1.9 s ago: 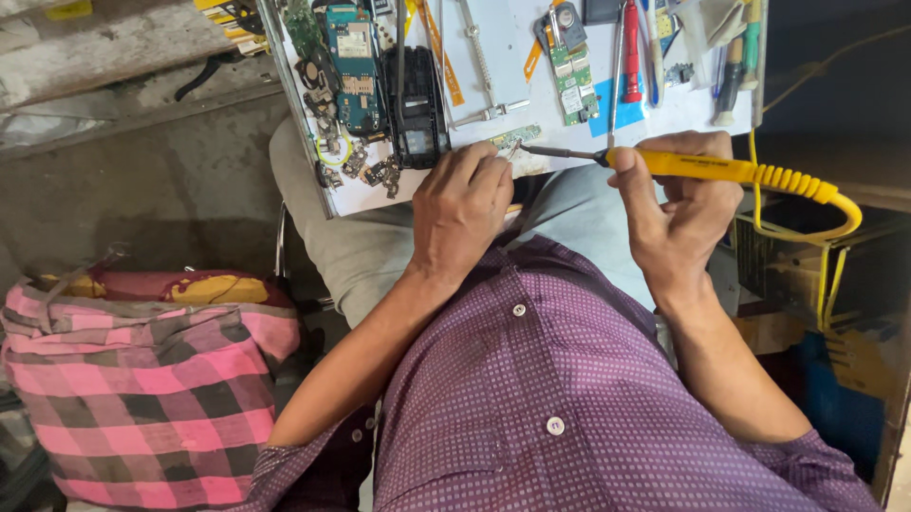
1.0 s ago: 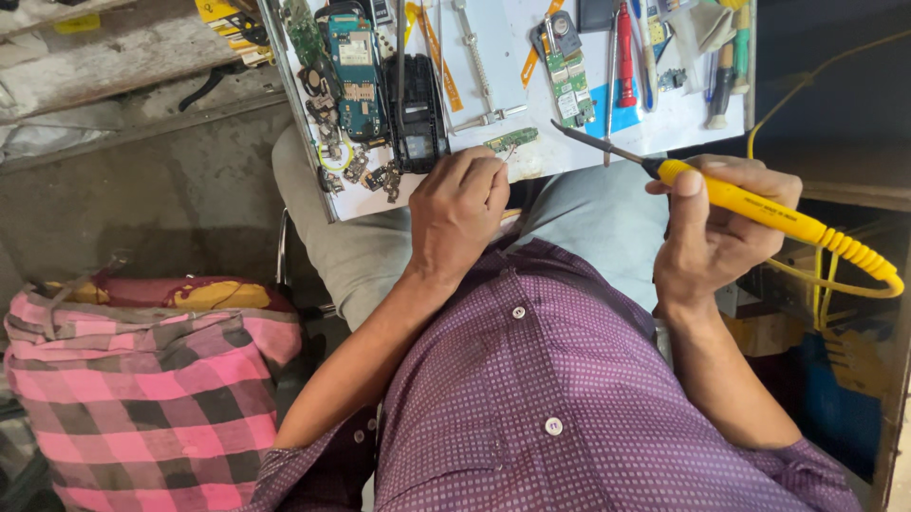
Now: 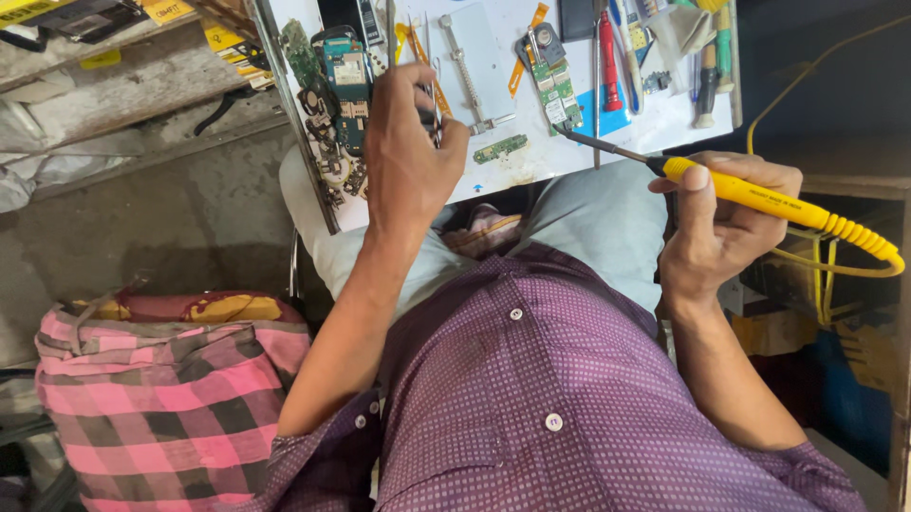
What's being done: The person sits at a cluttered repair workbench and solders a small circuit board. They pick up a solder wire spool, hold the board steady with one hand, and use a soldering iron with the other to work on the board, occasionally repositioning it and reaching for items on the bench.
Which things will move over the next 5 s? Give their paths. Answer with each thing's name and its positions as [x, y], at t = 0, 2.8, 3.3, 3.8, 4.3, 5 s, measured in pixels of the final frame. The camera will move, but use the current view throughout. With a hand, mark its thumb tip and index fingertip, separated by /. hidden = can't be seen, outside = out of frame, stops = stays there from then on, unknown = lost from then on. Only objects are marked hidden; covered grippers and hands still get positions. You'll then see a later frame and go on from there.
left hand: [447, 120]/[426, 76] [375, 199]/[349, 179] unknown

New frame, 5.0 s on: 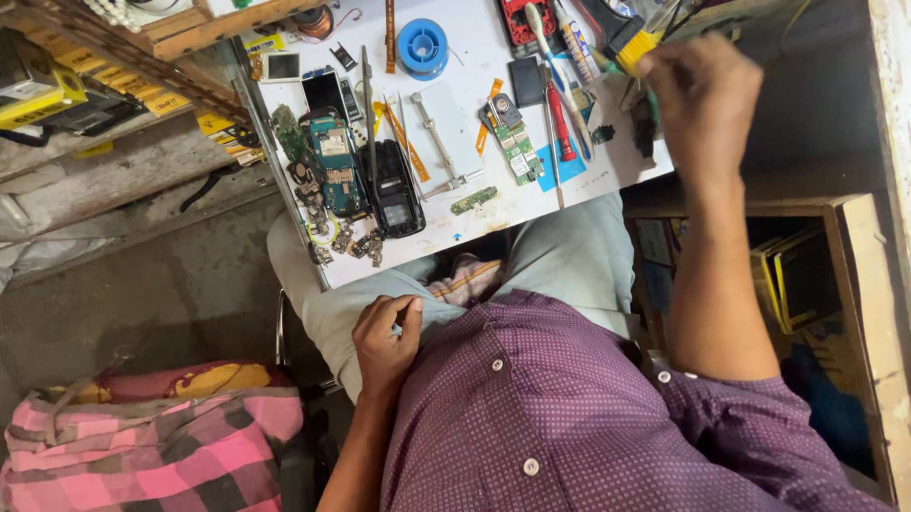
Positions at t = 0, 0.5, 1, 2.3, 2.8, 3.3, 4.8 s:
metal tweezers: [401, 138] [401, 138] [401, 138] [401, 138] [401, 138] [401, 118] [454, 221]
small whitish cleaning cloth: [619, 97] [620, 93] [640, 109] hidden hidden hidden [524, 196]
left hand: [418, 297]/[415, 297] [419, 300]/[414, 298] [421, 296]/[418, 294] [442, 285]/[438, 281] [433, 267]/[426, 266] [410, 127]/[380, 131] [442, 239]/[444, 226]
right hand: [652, 68]/[665, 67] [636, 91]/[654, 89] [667, 97]/[673, 85] unknown

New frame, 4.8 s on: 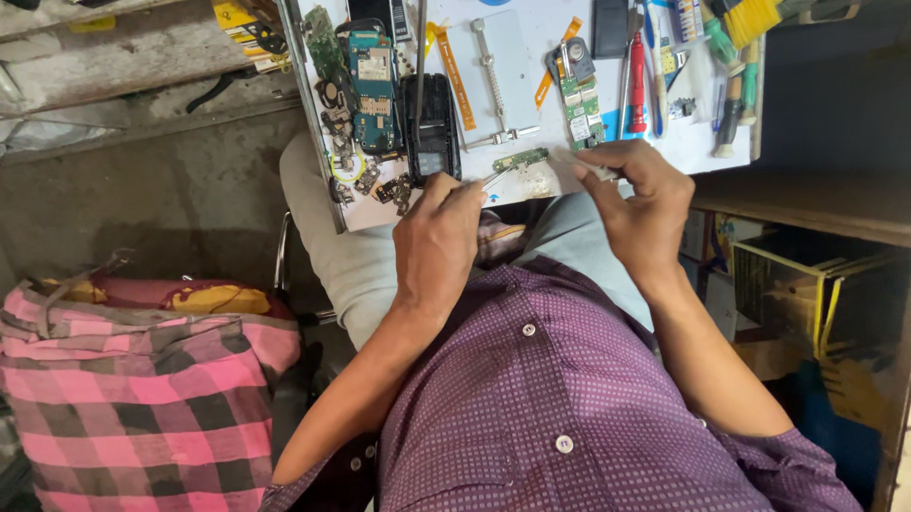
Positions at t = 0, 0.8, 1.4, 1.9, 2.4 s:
small whitish cleaning cloth: [572, 168] [520, 176] [526, 169] [557, 173] [529, 180]
left hand: [475, 201]/[480, 187] [471, 194]/[469, 198] stops
right hand: [581, 171]/[588, 153] [532, 187]/[511, 166] [536, 176]/[527, 157] [568, 168]/[583, 162] [543, 176]/[520, 173]

